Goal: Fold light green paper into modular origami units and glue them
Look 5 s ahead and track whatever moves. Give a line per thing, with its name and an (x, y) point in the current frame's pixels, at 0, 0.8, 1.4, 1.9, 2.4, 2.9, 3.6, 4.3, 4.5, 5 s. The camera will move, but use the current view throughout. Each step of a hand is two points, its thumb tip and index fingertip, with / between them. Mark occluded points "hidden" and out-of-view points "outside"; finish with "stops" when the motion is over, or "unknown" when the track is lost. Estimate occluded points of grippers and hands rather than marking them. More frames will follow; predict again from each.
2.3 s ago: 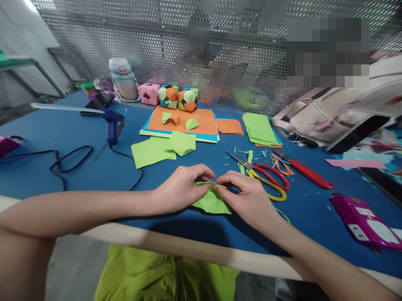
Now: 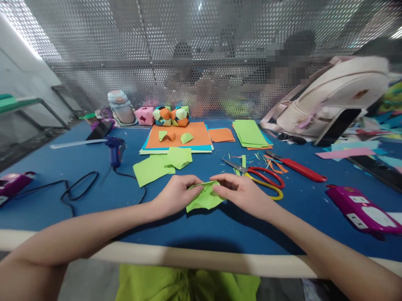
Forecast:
light green origami paper: (205, 196) (197, 184) (199, 186) (198, 186) (196, 181) (195, 184) (198, 189) (199, 191) (199, 192) (199, 195)
left hand: (203, 187)/(205, 192) (196, 172)/(192, 183) (194, 175)/(195, 184) (196, 176)/(196, 180) (195, 173)/(192, 178) (198, 173)/(192, 180) (199, 178)/(195, 185) (200, 180)/(195, 188) (199, 182)/(194, 189) (196, 185)/(193, 190)
right hand: (213, 188)/(210, 188) (201, 173)/(195, 172) (201, 176)/(203, 178) (199, 177)/(199, 178) (204, 170)/(197, 171) (204, 175)/(193, 174) (200, 168)/(199, 174) (198, 175)/(198, 180) stops

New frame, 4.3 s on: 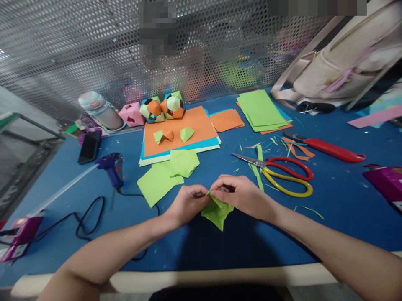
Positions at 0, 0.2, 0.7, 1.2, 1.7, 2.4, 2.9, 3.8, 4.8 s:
light green origami paper: (217, 211) (217, 213) (218, 216) (213, 204) (214, 203) (217, 202) (218, 203) (217, 201) (214, 194)
left hand: (215, 196)/(211, 204) (214, 198)/(210, 205) (211, 202)/(209, 207) (208, 191)/(205, 197) (209, 191)/(209, 194) (211, 195)/(211, 191) (207, 188)/(209, 191) (207, 188)/(208, 192) (205, 187)/(204, 192)

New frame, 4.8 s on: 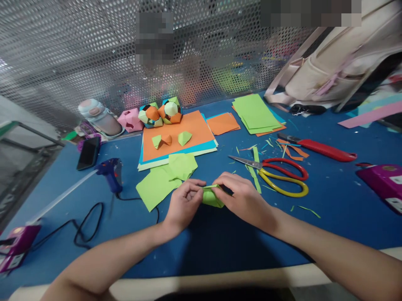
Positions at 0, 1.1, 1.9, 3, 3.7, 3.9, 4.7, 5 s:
left hand: (203, 190)/(203, 194) (205, 187)/(205, 197) (199, 184)/(208, 187) (200, 183)/(207, 186) (206, 191)/(210, 192) (206, 191)/(210, 193) (208, 192)/(210, 192) (205, 188)/(212, 191)
right hand: (214, 188)/(213, 192) (215, 187)/(215, 191) (216, 194)/(204, 195) (213, 186)/(214, 195) (217, 187)/(221, 196) (216, 187)/(220, 195) (217, 185)/(215, 194) (213, 191)/(212, 191)

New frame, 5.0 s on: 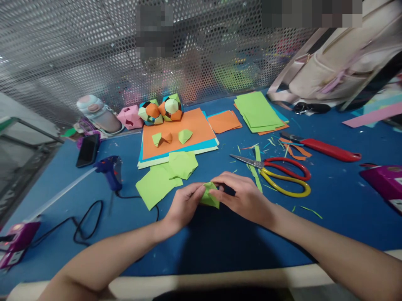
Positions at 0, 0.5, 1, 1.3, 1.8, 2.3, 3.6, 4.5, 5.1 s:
light green origami paper: (210, 196) (209, 195) (208, 198) (208, 198) (208, 199) (208, 202) (213, 215) (208, 198) (208, 201)
left hand: (206, 187)/(212, 190) (205, 191)/(210, 190) (206, 191)/(212, 191) (205, 191)/(208, 191) (208, 193)/(210, 192) (204, 198)/(207, 199) (210, 212)/(212, 215) (206, 195)/(208, 187) (206, 191)/(211, 189)
right hand: (213, 191)/(213, 191) (217, 187)/(219, 196) (215, 190)/(217, 200) (213, 192)/(213, 197) (214, 190)/(219, 199) (213, 195)/(213, 201) unknown

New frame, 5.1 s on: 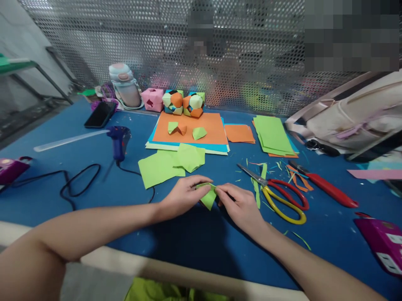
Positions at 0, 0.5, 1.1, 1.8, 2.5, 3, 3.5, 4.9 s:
light green origami paper: (208, 196) (210, 195) (209, 193) (214, 179) (213, 164) (207, 146) hidden (201, 147)
creased light green paper square: (190, 157) (190, 157) (190, 157) (190, 157) (195, 149) (187, 133) (198, 167) (191, 189)
left hand: (210, 185)/(214, 187) (210, 183)/(210, 188) (211, 188)/(211, 188) (203, 177)/(205, 170) (181, 153)/(181, 155) (163, 148)/(170, 146) (172, 184)/(180, 183) (177, 176)/(185, 175)
right hand: (218, 189)/(214, 197) (218, 191)/(220, 201) (216, 192)/(219, 201) (223, 177)/(225, 185) (221, 174)/(219, 162) (212, 154)/(210, 148) (204, 173)/(206, 171) (204, 190)/(197, 184)

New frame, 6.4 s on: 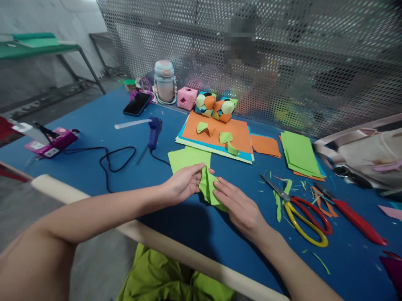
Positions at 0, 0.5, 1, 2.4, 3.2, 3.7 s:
creased light green paper square: (211, 188) (225, 190) (225, 193) (216, 195) (213, 198) (220, 202)
left hand: (203, 166)/(213, 171) (223, 215)/(221, 206) (215, 202)/(217, 199) (219, 219)/(218, 200) (207, 195)/(206, 193) (215, 212)/(215, 198)
right hand: (229, 202)/(213, 191) (234, 185)/(228, 184) (235, 185)/(232, 185) (229, 203)/(215, 188) (225, 204)/(210, 191) (229, 198)/(218, 188)

